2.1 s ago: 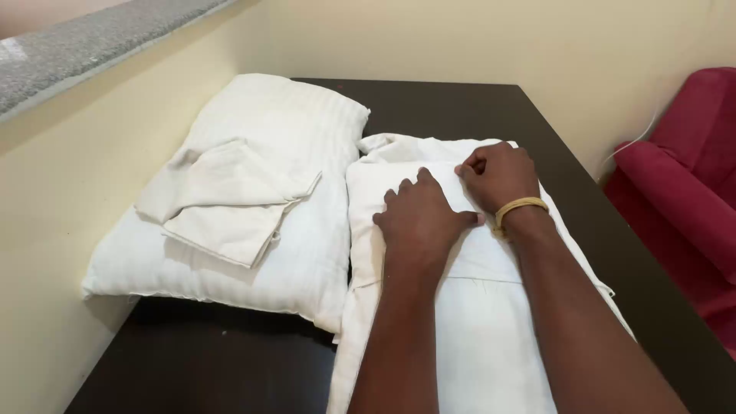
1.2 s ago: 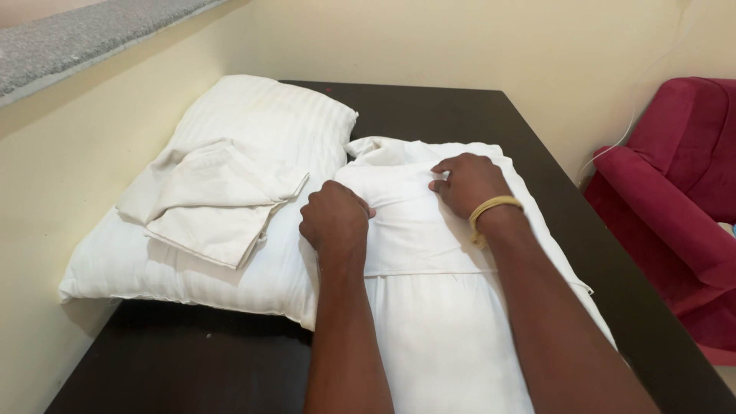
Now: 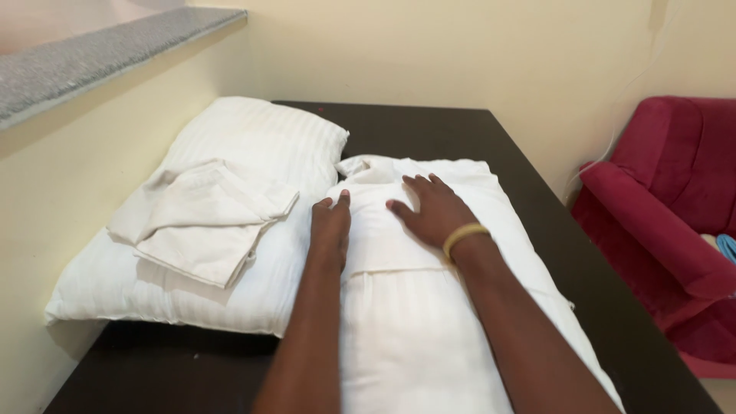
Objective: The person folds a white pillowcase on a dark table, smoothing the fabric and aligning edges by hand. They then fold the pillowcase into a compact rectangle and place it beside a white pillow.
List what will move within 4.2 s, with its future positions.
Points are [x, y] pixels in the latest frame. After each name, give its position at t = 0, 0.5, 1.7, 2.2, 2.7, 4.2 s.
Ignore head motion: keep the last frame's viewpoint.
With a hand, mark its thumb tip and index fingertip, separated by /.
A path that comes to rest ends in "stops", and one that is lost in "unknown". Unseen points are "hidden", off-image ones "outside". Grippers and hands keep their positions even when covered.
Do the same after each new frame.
white pillowcase: [385, 219] [397, 214] [413, 185] [428, 187] [449, 191] [440, 208]
white striped pillow: [416, 328] [416, 328] [417, 303] [426, 318] [462, 345] [470, 326]
left hand: [342, 194]/[332, 202] [344, 161]/[349, 178] [333, 127]/[328, 131] [362, 126]/[350, 134] [344, 192]/[350, 189] [358, 186]/[358, 177]
right hand: [392, 206]/[410, 181] [400, 190]/[416, 156] [377, 237]/[372, 190] [375, 238]/[368, 215] [409, 225]/[396, 217] [520, 179]/[532, 189]

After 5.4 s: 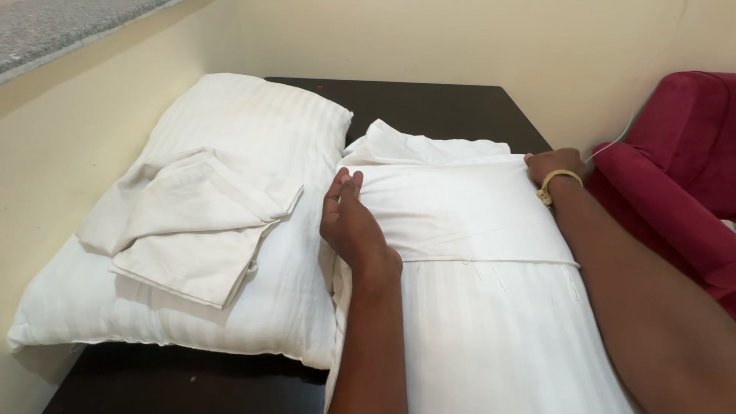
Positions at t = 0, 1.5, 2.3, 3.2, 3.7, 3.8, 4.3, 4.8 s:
white pillowcase: [443, 198] [418, 191] [431, 183] [432, 196] [434, 202] [431, 202] [446, 194] [499, 175]
white striped pillow: [483, 328] [446, 328] [453, 334] [448, 332] [454, 334] [443, 337] [455, 332] [486, 336]
left hand: [345, 182]/[349, 170] [343, 156]/[334, 175] [328, 151]/[323, 162] [345, 167]/[340, 173] [338, 133]/[327, 138] [337, 130]/[327, 133] [356, 91]/[337, 119] [445, 131]/[422, 125]
right hand: [526, 157]/[536, 165] [437, 201]/[464, 186] [409, 227]/[415, 197] [375, 279]/[385, 244] [384, 293]/[384, 288] [388, 303]/[389, 312] [391, 281]/[381, 275] [455, 186]/[454, 161]

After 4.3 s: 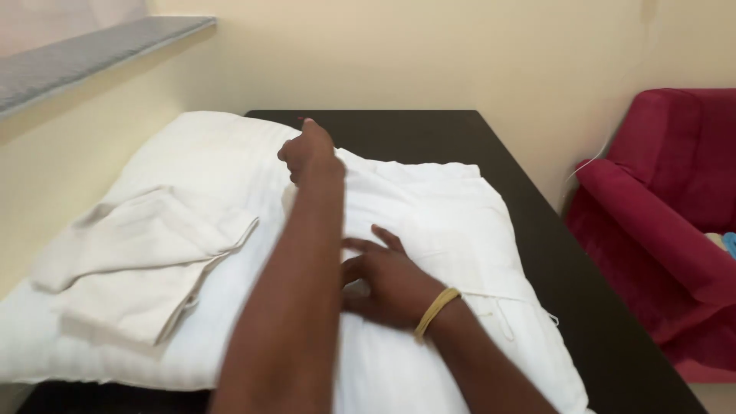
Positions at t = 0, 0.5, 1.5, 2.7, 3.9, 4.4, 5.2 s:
white pillowcase: [405, 216] [438, 200] [394, 215] [388, 217] [406, 198] [409, 207] [408, 209]
white striped pillow: [403, 356] [432, 359] [478, 371] [456, 368] [406, 327] [416, 338] [440, 327]
left hand: [310, 123]/[295, 148] [374, 164]/[358, 157] [506, 354]/[434, 205] [485, 312]/[440, 225] [316, 174]/[313, 183] [307, 171]/[301, 180] [335, 177]/[314, 177]
right hand: [338, 309]/[329, 302] [398, 213]/[397, 188] [480, 197]/[484, 213] [424, 206]/[449, 199] [361, 244]/[376, 231] [349, 291]/[347, 265] [474, 197]/[491, 195]

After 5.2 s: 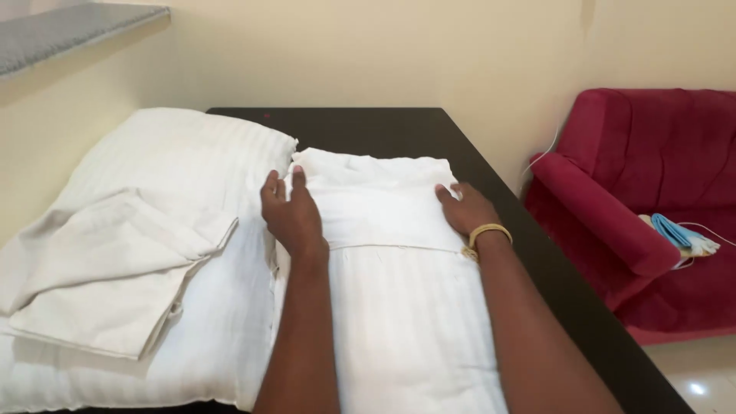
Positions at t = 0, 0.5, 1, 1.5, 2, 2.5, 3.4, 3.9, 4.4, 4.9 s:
white pillowcase: [374, 201] [378, 199] [372, 196] [376, 194] [373, 194] [332, 198] [346, 183] [355, 169] [363, 179] [359, 183]
white striped pillow: [408, 316] [408, 307] [397, 289] [400, 280] [401, 283] [348, 315] [356, 300] [374, 300] [391, 293] [391, 287]
left hand: [298, 170]/[276, 171] [316, 167]/[314, 167] [313, 167]/[310, 167] [343, 170]/[320, 167] [340, 180]/[319, 175] [258, 198]/[241, 189] [264, 164]/[252, 167] [295, 167]/[258, 172] [317, 164]/[248, 178] [321, 169]/[253, 180]
right hand: [438, 187]/[455, 186] [438, 188]/[440, 195] [438, 184]/[439, 177] [436, 167]/[438, 162] [421, 162]/[429, 155] [351, 192]/[382, 181] [330, 212]/[365, 173] [343, 195]/[364, 183] [432, 168]/[431, 164] [431, 177]/[425, 179]

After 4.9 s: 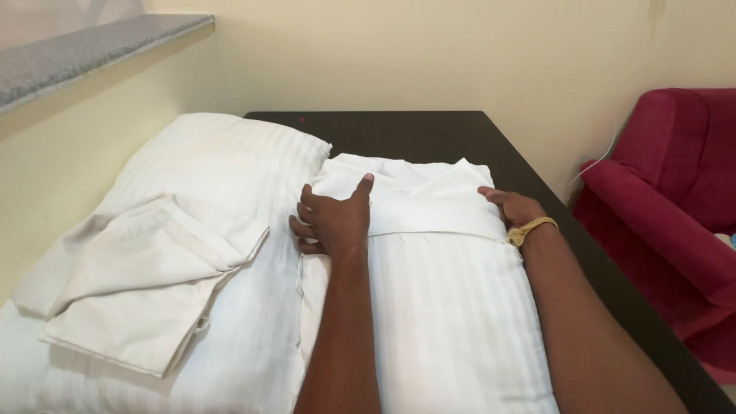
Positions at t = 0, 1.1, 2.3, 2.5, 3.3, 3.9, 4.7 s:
white pillowcase: [408, 195] [391, 176] [384, 182] [386, 178] [381, 187] [393, 193] [402, 194]
white striped pillow: [443, 310] [432, 276] [410, 315] [408, 311] [395, 329] [399, 337] [418, 352]
left hand: [373, 182]/[304, 191] [377, 180]/[309, 179] [340, 213]/[332, 230] [336, 208]/[328, 232] [323, 232]/[322, 218] [317, 220]/[305, 217] [314, 224]/[314, 232]
right hand: [483, 191]/[476, 192] [461, 161]/[462, 158] [376, 238]/[389, 218] [377, 236]/[385, 211] [351, 264]/[371, 237] [338, 278]/[361, 218] [330, 294]/[351, 235]

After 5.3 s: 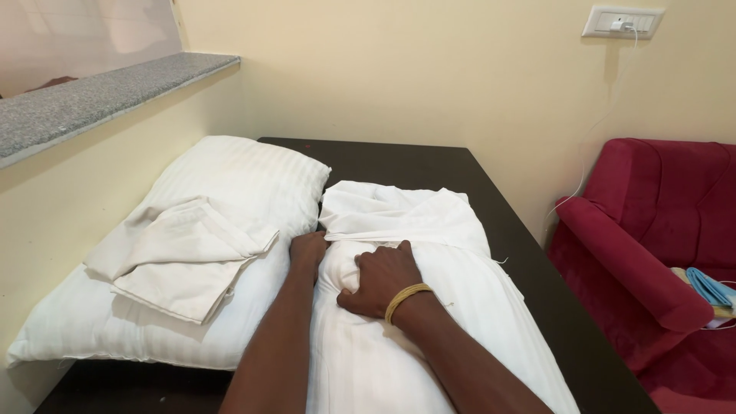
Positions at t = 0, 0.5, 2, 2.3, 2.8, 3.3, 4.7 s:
white pillowcase: [400, 215] [404, 216] [406, 230] [399, 224] [393, 222] [393, 222] hidden
white striped pillow: [408, 339] [413, 339] [430, 351] [429, 343] [443, 341] [441, 342] [457, 316]
left hand: [327, 238]/[329, 231] [334, 247]/[326, 232] [371, 269]/[367, 269] [365, 267]/[362, 270] [352, 275]/[353, 281] [335, 253]/[340, 261] [342, 233]/[308, 238]
right hand: [347, 298]/[368, 282] [358, 304]/[368, 275] [452, 251]/[458, 258] [454, 247]/[459, 258] [474, 254]/[476, 269] [500, 269]/[493, 276] [549, 257]/[531, 263]

